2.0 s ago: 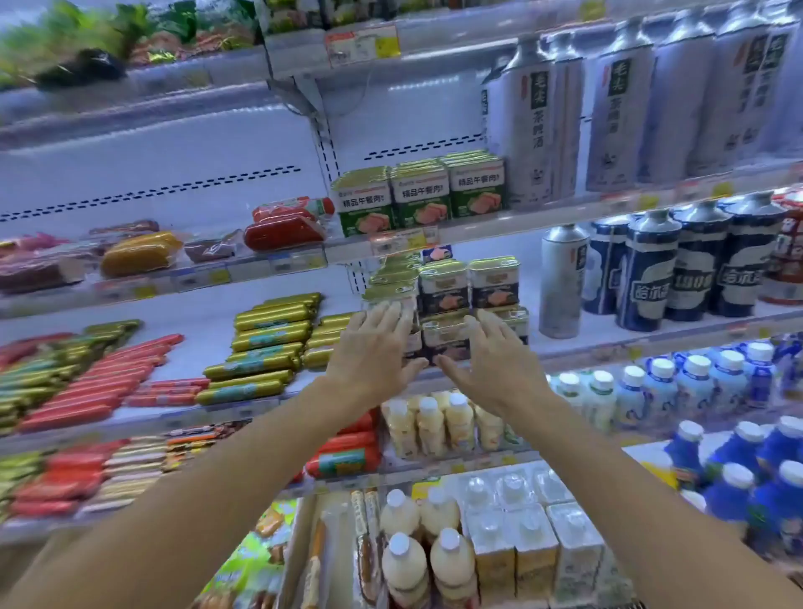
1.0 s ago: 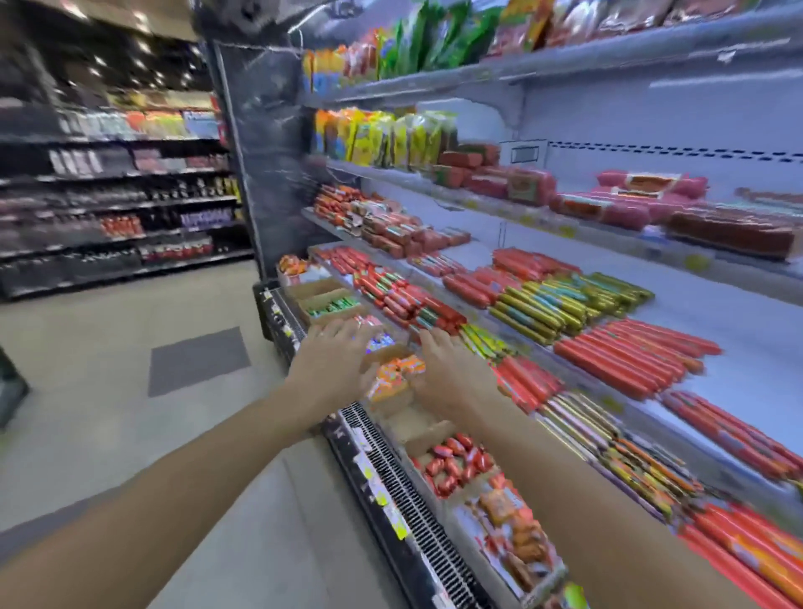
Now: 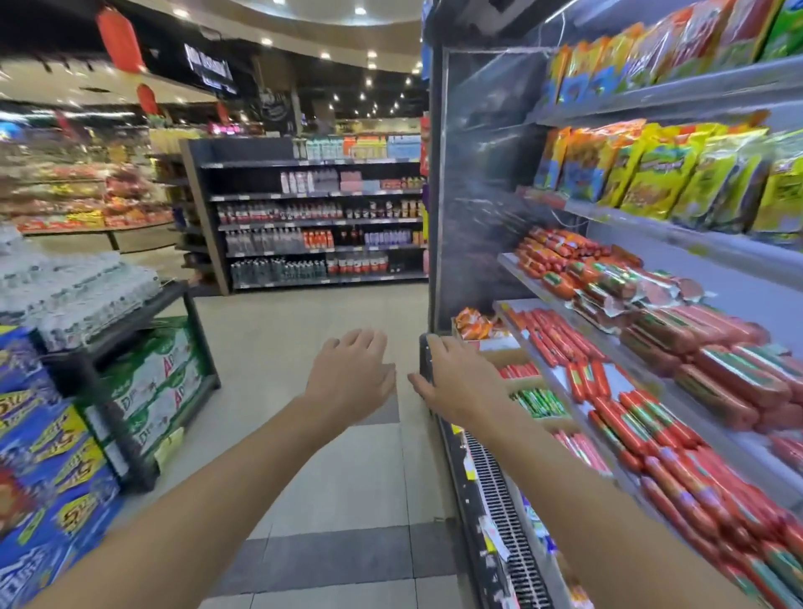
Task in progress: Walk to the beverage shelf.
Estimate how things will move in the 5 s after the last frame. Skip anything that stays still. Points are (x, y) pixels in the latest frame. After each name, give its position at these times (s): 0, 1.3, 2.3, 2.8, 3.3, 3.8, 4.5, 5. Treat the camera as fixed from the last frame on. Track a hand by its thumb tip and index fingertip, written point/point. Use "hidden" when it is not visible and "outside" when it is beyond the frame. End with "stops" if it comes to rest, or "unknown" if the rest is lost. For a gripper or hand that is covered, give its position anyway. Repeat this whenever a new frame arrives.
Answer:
left hand: (392, 368)/(380, 340) (343, 207)/(340, 200) (365, 190)/(363, 187) (374, 188)/(372, 186) (387, 186)/(387, 184) (400, 183)/(399, 180) (419, 184)/(418, 183) (421, 186)/(419, 186)
right hand: (410, 370)/(428, 341) (346, 210)/(356, 203) (370, 189)/(377, 190) (376, 185)/(383, 185) (389, 186)/(395, 185) (403, 182)/(408, 180) (423, 184)/(426, 183) (423, 184)/(426, 183)

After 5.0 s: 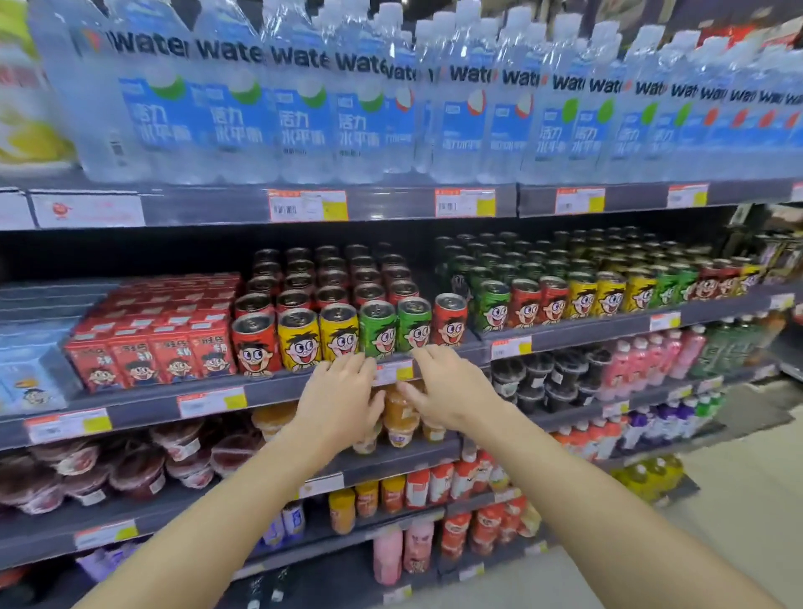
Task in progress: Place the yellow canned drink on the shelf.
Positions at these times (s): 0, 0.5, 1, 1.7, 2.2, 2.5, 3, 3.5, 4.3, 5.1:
yellow cartoon-face can: (340, 331) (340, 331) (346, 331) (481, 339) (635, 324) (679, 315) (708, 308) (707, 287) (716, 285) (712, 275)
red cartoon-face can: (705, 281) (705, 281) (705, 281) (705, 281) (705, 281) (705, 281) (705, 281) (705, 281) (731, 265) (768, 266)
left hand: (380, 394)/(367, 373) (347, 336)/(335, 315) (356, 343)/(337, 310) (509, 341)/(492, 311) (689, 328)/(647, 296) (727, 317)/(690, 285) (751, 305)/(717, 284) (749, 284)/(721, 275) (762, 282)/(729, 263) (756, 270)/(719, 248)
right hand: (400, 379)/(413, 348) (365, 327)/(369, 303) (387, 311)/(395, 289) (507, 308)/(518, 288) (682, 316)/(692, 305) (746, 306)/(750, 295) (746, 297)/(746, 279) (702, 281)/(700, 252) (732, 274)/(722, 251) (769, 269)/(754, 250)

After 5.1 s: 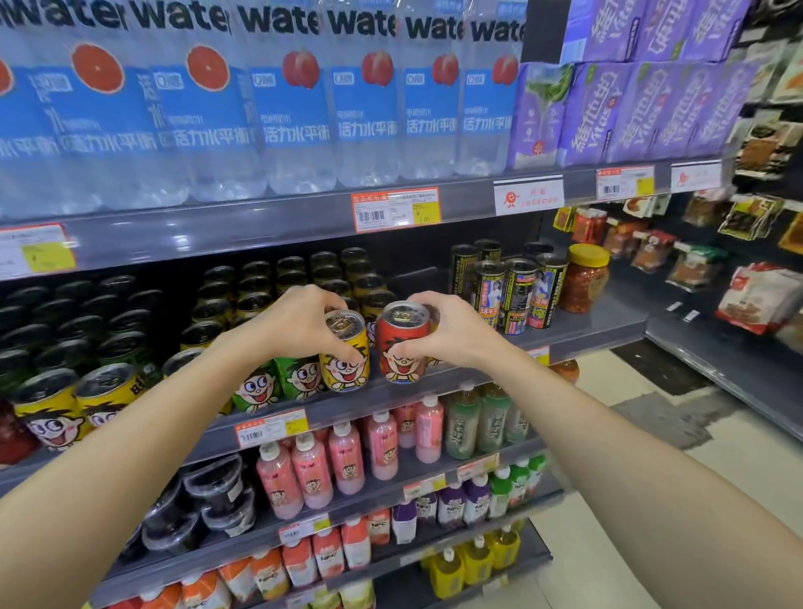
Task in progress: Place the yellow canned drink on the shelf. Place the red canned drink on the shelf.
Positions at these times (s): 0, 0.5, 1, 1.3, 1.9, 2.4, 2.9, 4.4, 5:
red cartoon-face can: (404, 342) (418, 332) (421, 339) (407, 349) (209, 410) outside outside outside outside
left hand: (365, 355)/(348, 308) (372, 353)/(352, 313) (370, 359)/(347, 319) (367, 370)/(342, 312) (213, 436)/(197, 388) outside outside outside outside
right hand: (392, 351)/(401, 309) (406, 339)/(412, 307) (409, 349)/(412, 315) (394, 361)/(393, 324) (189, 423)/(191, 379) outside outside outside outside

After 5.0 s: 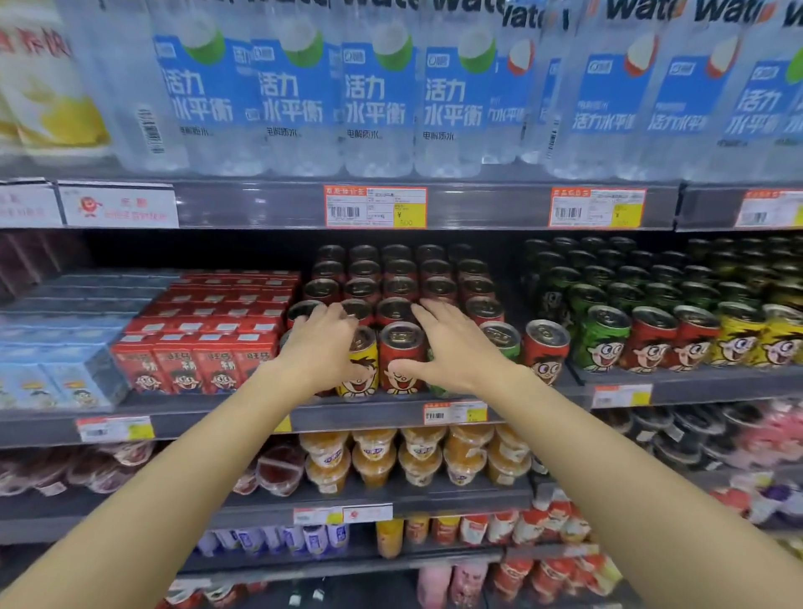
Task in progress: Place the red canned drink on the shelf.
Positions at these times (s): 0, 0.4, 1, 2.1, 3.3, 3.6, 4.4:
yellow cartoon-face can: (359, 364) (359, 341) (658, 396) outside outside outside outside
left hand: (369, 370)/(355, 320) (373, 364)/(361, 302) (682, 425)/(676, 354) outside outside outside outside
right hand: (391, 362)/(415, 301) (429, 363)/(459, 292) (725, 377)/(727, 335) outside outside outside outside

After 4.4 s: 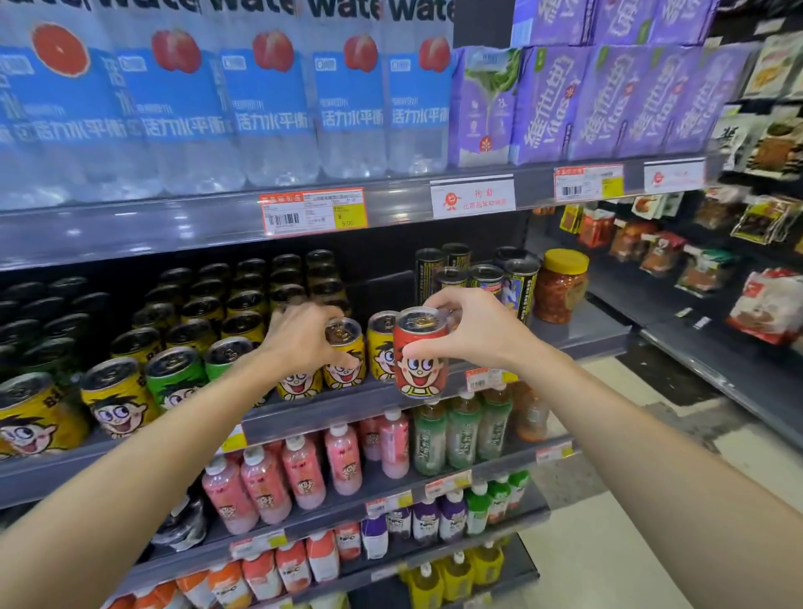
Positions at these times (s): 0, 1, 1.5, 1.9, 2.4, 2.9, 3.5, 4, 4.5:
red cartoon-face can: (422, 353) (114, 470) outside outside outside outside outside outside outside
left hand: (361, 363)/(343, 318) (122, 491)/(104, 446) outside outside outside outside outside outside outside
right hand: (406, 348)/(420, 317) (90, 462)/(108, 423) outside outside outside outside outside outside outside

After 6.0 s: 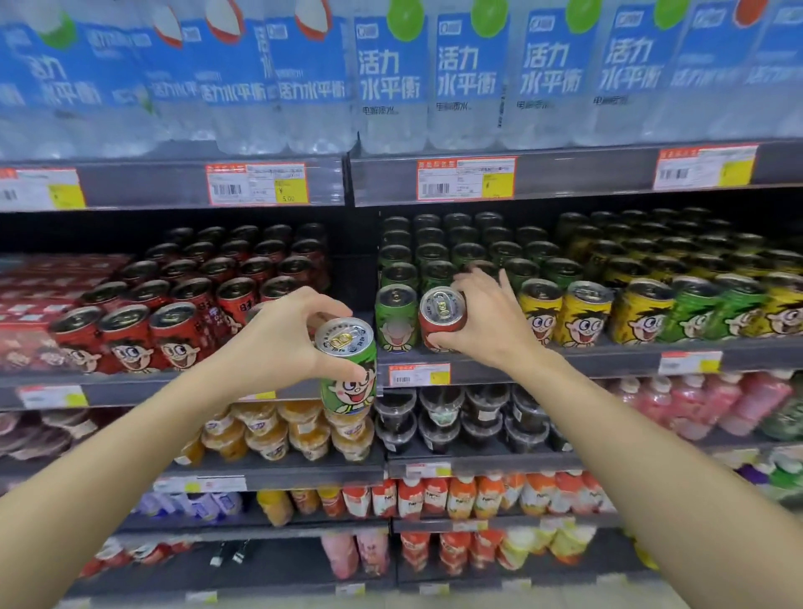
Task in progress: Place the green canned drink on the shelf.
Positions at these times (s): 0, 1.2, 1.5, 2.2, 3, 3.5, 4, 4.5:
green cartoon-face can: (346, 367) (444, 316) stops
red cartoon-face can: (443, 319) (580, 377) (556, 370) (283, 345) (219, 333) (226, 335) hidden hidden
green cartoon-face can: (269, 337) (269, 337) (269, 337) (269, 337) (269, 337) (269, 337) (271, 336) (251, 330)
left hand: (368, 373)/(356, 317) (463, 321)/(444, 279) (458, 322)/(442, 277) (285, 363)/(277, 308) (218, 352)/(226, 305) (243, 341)/(238, 279) (282, 345)/(273, 297) (266, 358)/(260, 301)
right hand: (429, 338)/(449, 292) (571, 373)/(569, 341) (549, 362)/(549, 323) (262, 338)/(274, 320) (181, 326)/(219, 311) (212, 314)/(250, 279) (447, 297)/(456, 290) (523, 294)/(528, 277)

